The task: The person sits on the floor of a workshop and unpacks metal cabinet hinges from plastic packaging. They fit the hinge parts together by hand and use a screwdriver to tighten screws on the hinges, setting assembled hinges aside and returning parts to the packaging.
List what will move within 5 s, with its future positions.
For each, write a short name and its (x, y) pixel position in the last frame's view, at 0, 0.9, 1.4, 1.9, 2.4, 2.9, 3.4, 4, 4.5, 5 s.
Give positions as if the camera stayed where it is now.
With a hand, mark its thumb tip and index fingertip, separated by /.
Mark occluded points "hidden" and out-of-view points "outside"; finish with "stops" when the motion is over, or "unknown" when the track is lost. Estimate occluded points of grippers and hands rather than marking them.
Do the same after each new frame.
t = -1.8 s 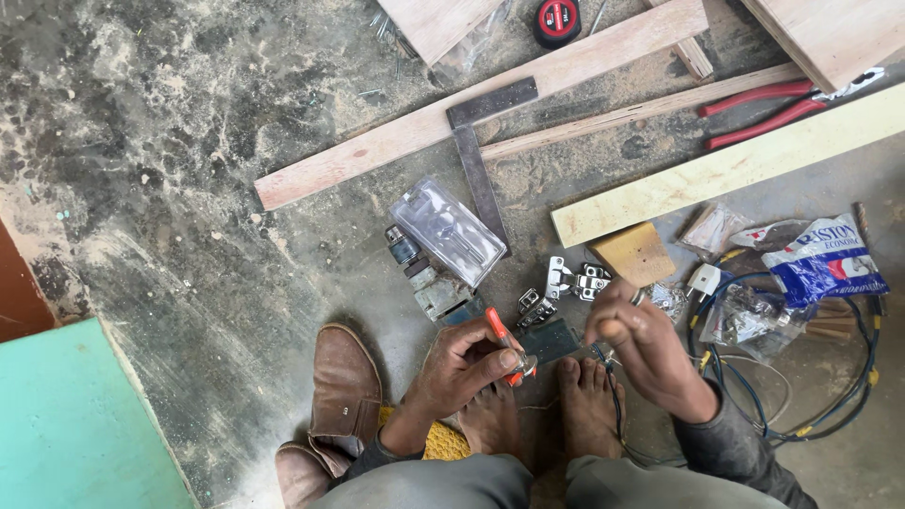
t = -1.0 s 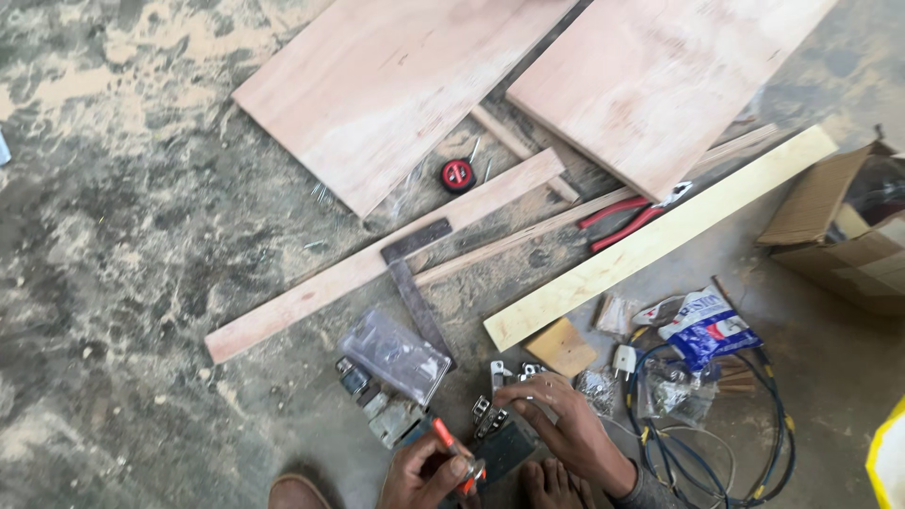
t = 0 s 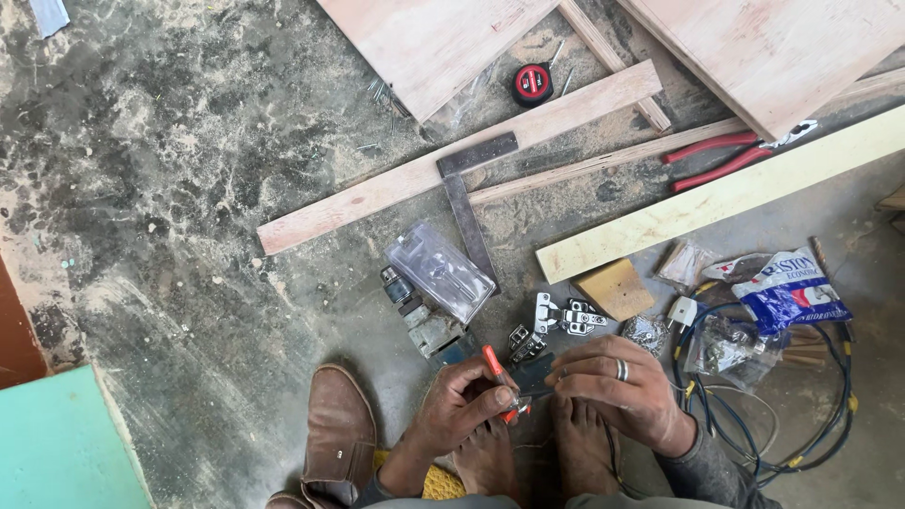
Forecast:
orange hinge-boring drill bit: (502, 382) (480, 350) (481, 355) (482, 361) (483, 366) (495, 376) (503, 384) (509, 388) (516, 389) (523, 402)
small hex key: (537, 394) hidden hidden hidden hidden hidden (538, 402) hidden hidden (566, 427)
left hand: (504, 393)/(509, 397) (515, 352)/(512, 353) unknown
right hand: (565, 395)/(562, 384) (567, 394)/(555, 378) (552, 371)/(553, 366) (550, 375)/(553, 376) (551, 382)/(545, 378) (552, 423)/(551, 394) (559, 435)/(556, 399) (565, 423)/(560, 394) (571, 432)/(568, 400) (595, 418)/(592, 407)

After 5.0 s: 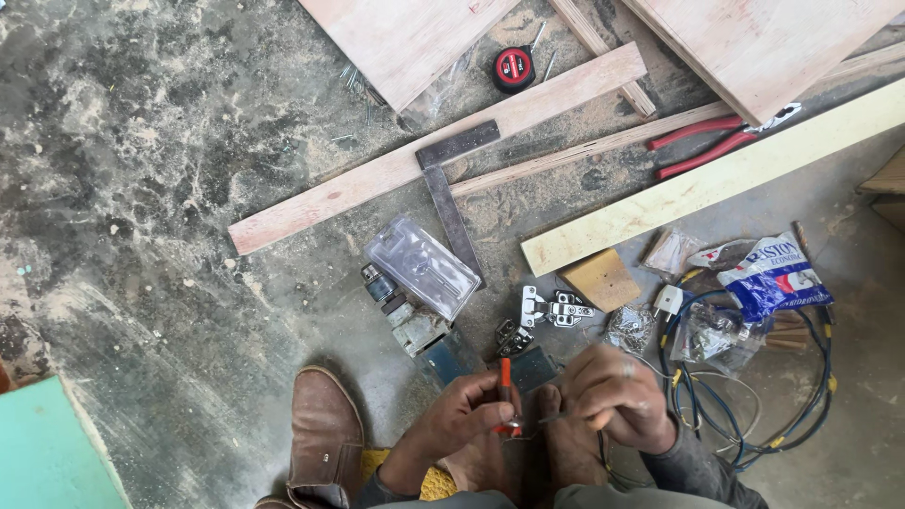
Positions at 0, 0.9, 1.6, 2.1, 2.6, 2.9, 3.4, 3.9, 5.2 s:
orange hinge-boring drill bit: (508, 394) (470, 355) (491, 394) (483, 401) (486, 410) (483, 408) (484, 407) (485, 413) (488, 415)
metal cabinet hinge: (550, 307) (546, 310) (530, 374) (527, 387) (532, 406) stops
left hand: (511, 408)/(517, 410) (498, 378)/(483, 344) (521, 387)/(483, 365) (518, 403)/(494, 365) (518, 416)/(507, 378) (519, 422)/(507, 376) (518, 419)/(505, 374) (519, 420)/(507, 381) (515, 407)/(506, 382)
right hand: (580, 409)/(576, 397) (552, 329)/(546, 304) (543, 388)/(527, 374) (540, 411)/(526, 385) (547, 429)/(530, 398) (546, 434)/(529, 400) (545, 432)/(529, 397) (550, 429)/(530, 399) (550, 426)/(530, 396)

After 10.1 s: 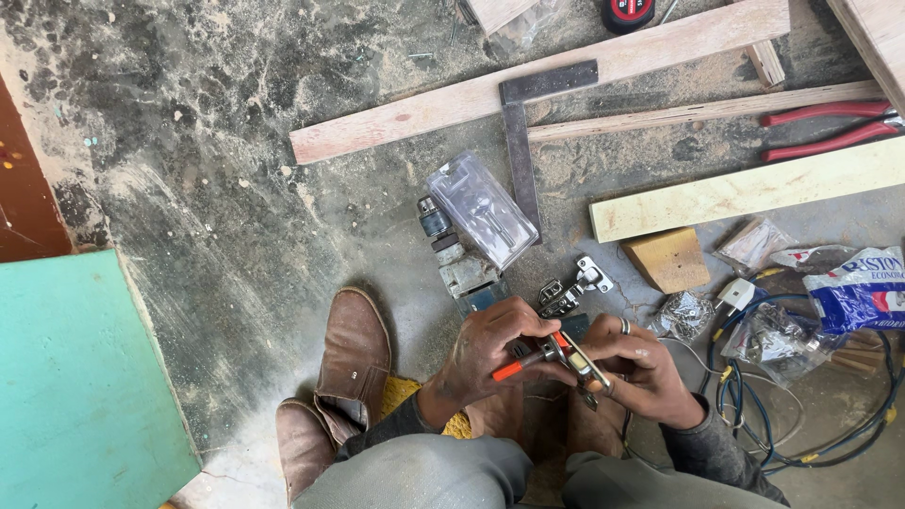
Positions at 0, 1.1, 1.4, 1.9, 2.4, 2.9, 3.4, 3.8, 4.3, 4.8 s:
orange hinge-boring drill bit: (530, 361) (516, 344) (512, 341) (502, 333) (507, 311) (522, 323) (535, 335) (533, 347) (549, 352) (557, 338)
metal cabinet hinge: (584, 366) (613, 348) (593, 322) (580, 317) (636, 291) (624, 283) stops
left hand: (563, 373)/(556, 328) (563, 358)/(547, 335) (569, 359)/(551, 330) (548, 326)/(546, 324) (525, 304)/(540, 293) (535, 322)/(536, 307) (548, 348)/(540, 323) (546, 357)/(533, 331) (557, 363)/(549, 339) (568, 374)/(563, 320)
right hand: (591, 386)/(578, 359) (625, 338)/(594, 326) (584, 341)/(595, 314) (583, 352)/(600, 297) (626, 312)/(651, 277) (560, 342)/(565, 316) (562, 353)/(571, 324) (560, 362)/(569, 335) (567, 368)/(580, 345) (574, 352)/(583, 324)

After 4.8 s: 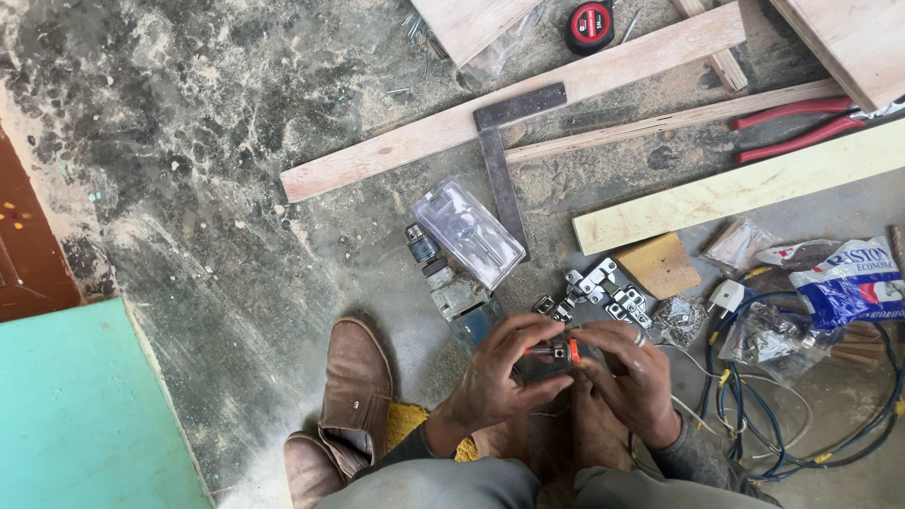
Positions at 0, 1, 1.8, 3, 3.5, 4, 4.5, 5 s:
orange hinge-boring drill bit: (553, 351) (544, 359) (542, 360) (537, 348) (535, 347) (444, 282) (459, 260) (472, 245)
clear plastic case: (468, 233) (468, 233) (468, 233) (468, 233) (468, 233) (468, 233) (480, 218) (491, 215)
left hand: (566, 387)/(556, 334) (560, 401)/(548, 320) (553, 381)/(555, 339) (558, 378)/(554, 328) (557, 372)/(548, 325) (427, 260)/(458, 261) (491, 256)/(461, 232) (498, 239)/(472, 216)
right hand: (571, 363)/(577, 334) (566, 377)/(576, 352) (570, 365)/(574, 339) (565, 357)/(564, 341) (563, 353)/(568, 334) (595, 336)/(578, 299) (584, 320)/(580, 302) (590, 324)/(585, 305)

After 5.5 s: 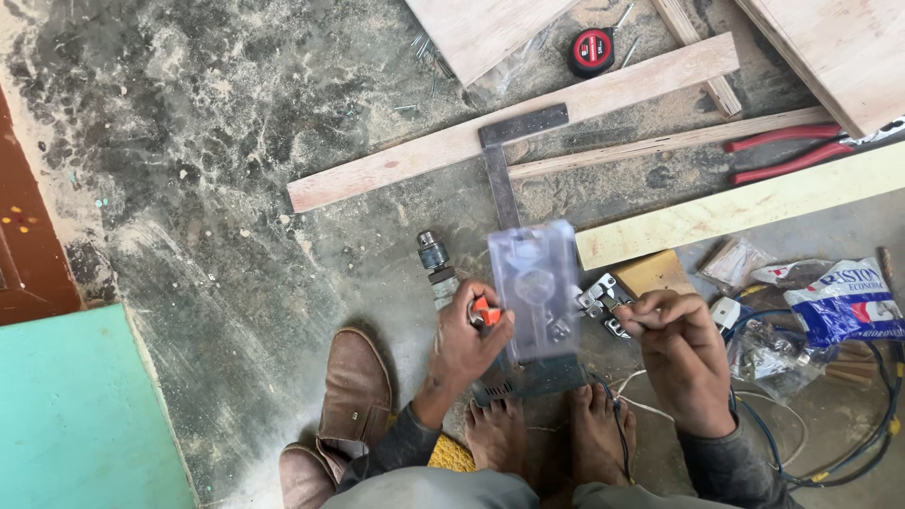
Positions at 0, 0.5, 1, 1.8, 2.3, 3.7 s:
orange hinge-boring drill bit: (485, 312) (508, 331) (516, 343) (531, 351) (532, 343) (549, 411)
clear plastic case: (536, 290) (552, 321) (565, 348) (583, 352) (576, 363) (603, 373)
small hex key: (622, 312) (653, 318) hidden hidden hidden (611, 365)
left hand: (514, 309)/(496, 296) (527, 337)/(506, 297) (531, 353)/(524, 312) (550, 360)/(543, 312) (555, 376)/(565, 326) (557, 400)/(567, 388)
right hand: (651, 336)/(661, 320) (646, 340)/(662, 313) (621, 333)/(612, 315) (589, 346)/(604, 323) (572, 359)/(587, 339) (661, 330)/(648, 329)

